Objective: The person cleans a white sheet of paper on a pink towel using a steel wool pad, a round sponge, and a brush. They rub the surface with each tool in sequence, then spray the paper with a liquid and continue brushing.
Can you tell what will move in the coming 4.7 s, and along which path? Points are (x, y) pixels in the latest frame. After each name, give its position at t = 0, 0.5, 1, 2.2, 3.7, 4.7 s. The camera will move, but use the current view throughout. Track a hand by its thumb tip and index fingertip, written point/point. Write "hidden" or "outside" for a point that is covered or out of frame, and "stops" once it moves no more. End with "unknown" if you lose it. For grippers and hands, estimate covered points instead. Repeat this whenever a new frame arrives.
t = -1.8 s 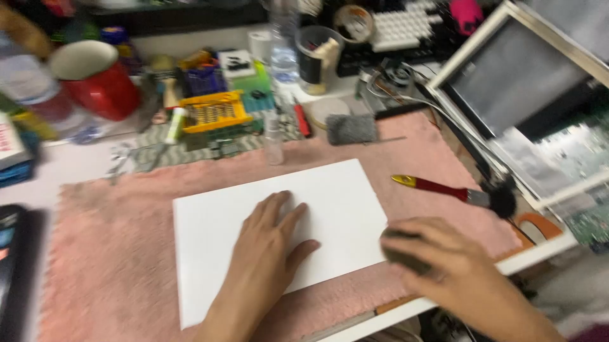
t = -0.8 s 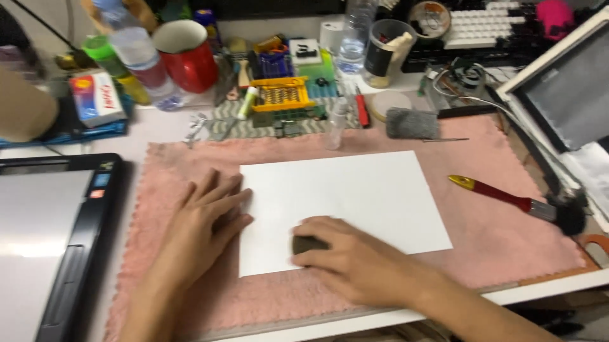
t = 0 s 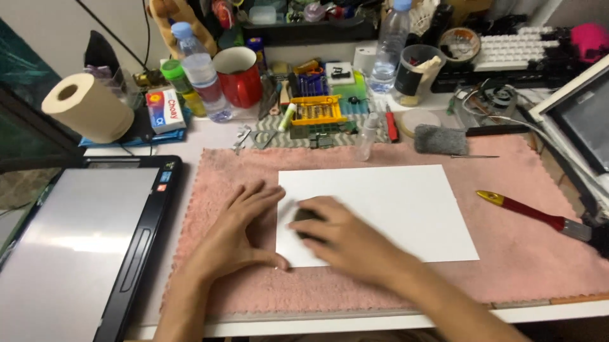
dark olive round pad: (310, 224) (445, 229) (308, 215) (313, 187) (511, 174) (511, 174)
gray rectangular steel wool pad: (441, 141) (441, 141) (441, 141) (441, 141) (440, 137) (281, 191)
left hand: (286, 272)/(285, 192) (288, 273)/(283, 193) (299, 252)/(280, 178) (291, 251)/(290, 222) (290, 231)/(270, 237) (295, 226)/(277, 224)
right hand: (303, 244)/(288, 227) (434, 241)/(415, 223) (300, 235)/(289, 219) (305, 199)/(297, 189) (430, 151)/(434, 128) (271, 174)/(289, 176)

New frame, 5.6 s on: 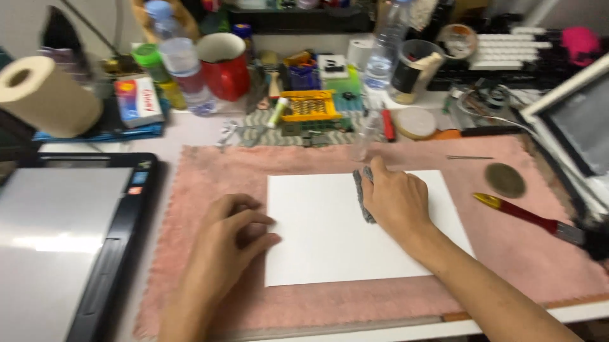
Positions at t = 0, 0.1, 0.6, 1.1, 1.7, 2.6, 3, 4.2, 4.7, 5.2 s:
gray rectangular steel wool pad: (366, 195) (389, 193) (453, 186) (268, 222) (385, 217) (262, 271) (445, 245) (277, 188) (294, 195) (298, 246)
left hand: (277, 238)/(271, 224) (276, 239)/(271, 225) (275, 238)/(267, 212) (252, 220)/(258, 191) (269, 238)/(266, 187) (248, 221)/(262, 186) (276, 238)/(270, 195) (281, 230)/(251, 172) (278, 231)/(254, 172) (258, 223)/(273, 197)
right hand: (366, 173)/(380, 180) (390, 173)/(404, 176) (449, 164)/(468, 169) (271, 196)/(275, 188) (382, 179)/(373, 227) (274, 244)/(265, 229) (440, 233)/(447, 220) (288, 186)/(259, 173) (285, 211)/(265, 188) (291, 266)/(266, 245)

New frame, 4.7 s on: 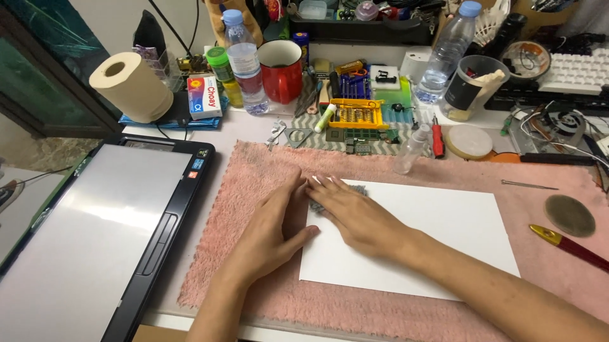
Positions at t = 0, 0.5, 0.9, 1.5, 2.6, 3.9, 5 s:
gray rectangular steel wool pad: (335, 199) (335, 247) (328, 273) (333, 195) (353, 266) (428, 219) (425, 213)
left hand: (316, 231)/(300, 172) (297, 221)/(314, 198) (333, 195)/(331, 171) (301, 215)/(287, 178) (324, 199)/(331, 173) (357, 253)/(356, 193) (335, 247)/(338, 189)
right hand: (323, 214)/(307, 189) (324, 268)/(302, 243) (342, 288)/(305, 267) (341, 210)/(320, 183) (351, 284)/(313, 265) (459, 238)/(416, 207) (448, 232)/(405, 208)

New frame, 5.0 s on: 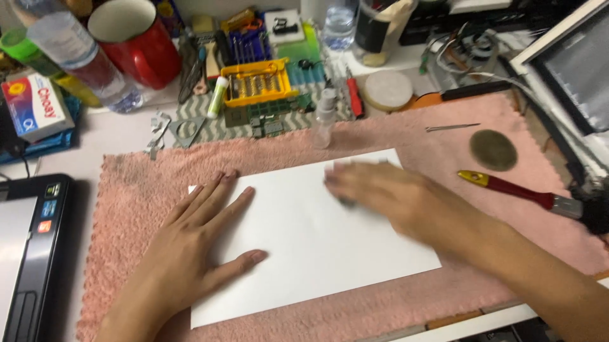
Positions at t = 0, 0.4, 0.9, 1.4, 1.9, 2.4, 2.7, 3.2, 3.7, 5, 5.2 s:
gray rectangular steel wool pad: (352, 190) (387, 259) (389, 161) (455, 267) (445, 201) (217, 212) (279, 199) (361, 196) (299, 214) (408, 228) (233, 301)
left hand: (262, 257)/(250, 186) (266, 259)/(253, 184) (265, 255)/(250, 182) (265, 255)/(254, 182) (282, 242)/(270, 176) (231, 240)/(201, 181) (234, 245)/(216, 189) (243, 278)/(218, 187) (243, 286)/(217, 185) (227, 228)/(222, 207) (224, 231)/(219, 208)
right hand: (379, 204)/(328, 192) (385, 287)/(348, 261) (389, 174)/(351, 153) (459, 272)/(412, 254) (422, 173)/(409, 168) (205, 194)/(208, 185) (273, 181)/(284, 177) (347, 163)/(354, 145) (294, 193)/(296, 196) (401, 194)/(413, 185) (222, 282)/(231, 279)

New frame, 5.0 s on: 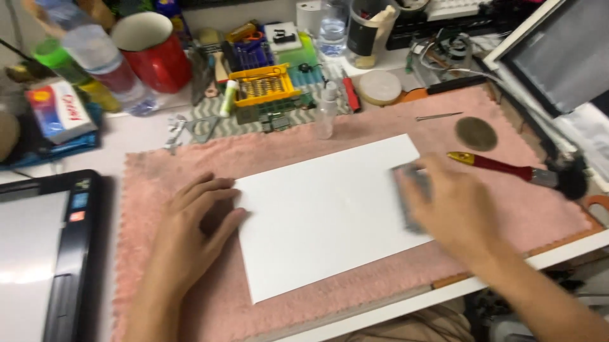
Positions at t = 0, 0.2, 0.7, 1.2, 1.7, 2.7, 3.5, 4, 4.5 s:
gray rectangular steel wool pad: (409, 197) (256, 270) (451, 200) (444, 132) stops
white round sponge: (379, 87) (379, 87) (379, 87) (379, 87) (412, 90) (253, 176) (268, 185) (259, 222) (260, 213)
left hand: (245, 213)/(239, 195) (242, 215)/(236, 195) (239, 216)/(232, 195) (232, 192)/(229, 182) (231, 165)/(235, 164) (233, 173)/(232, 165) stops
right hand: (399, 175)/(410, 169) (244, 261)/(250, 260) (443, 186)/(452, 176) (426, 97)/(440, 83) (409, 108)/(407, 83) (267, 192)/(248, 186) (285, 217)/(265, 206) (278, 253)/(253, 244) (281, 244)/(257, 236)

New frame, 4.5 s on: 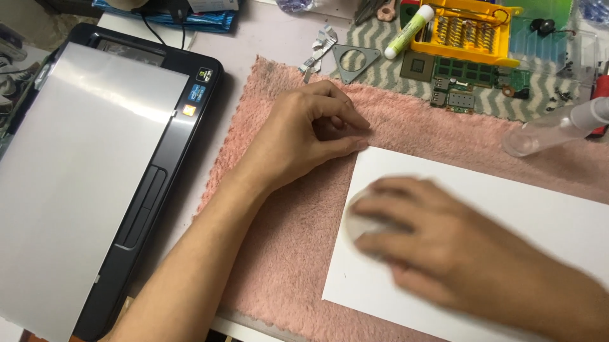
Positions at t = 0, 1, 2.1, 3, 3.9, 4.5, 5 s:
white round sponge: (379, 221) (388, 250) (390, 173) (407, 305) outside (465, 240) (523, 238)
left hand: (370, 144)/(369, 132) (363, 144)/(363, 128) (367, 139)/(368, 125) (351, 140)/(371, 136) (388, 165)/(398, 162) (420, 205)/(431, 187) (409, 181)/(439, 176)
right hand: (381, 267)/(359, 243) (397, 283)/(362, 238) (376, 205)/(365, 163) (406, 333)/(378, 275) outside (445, 266)/(421, 217) (499, 270)/(489, 223)

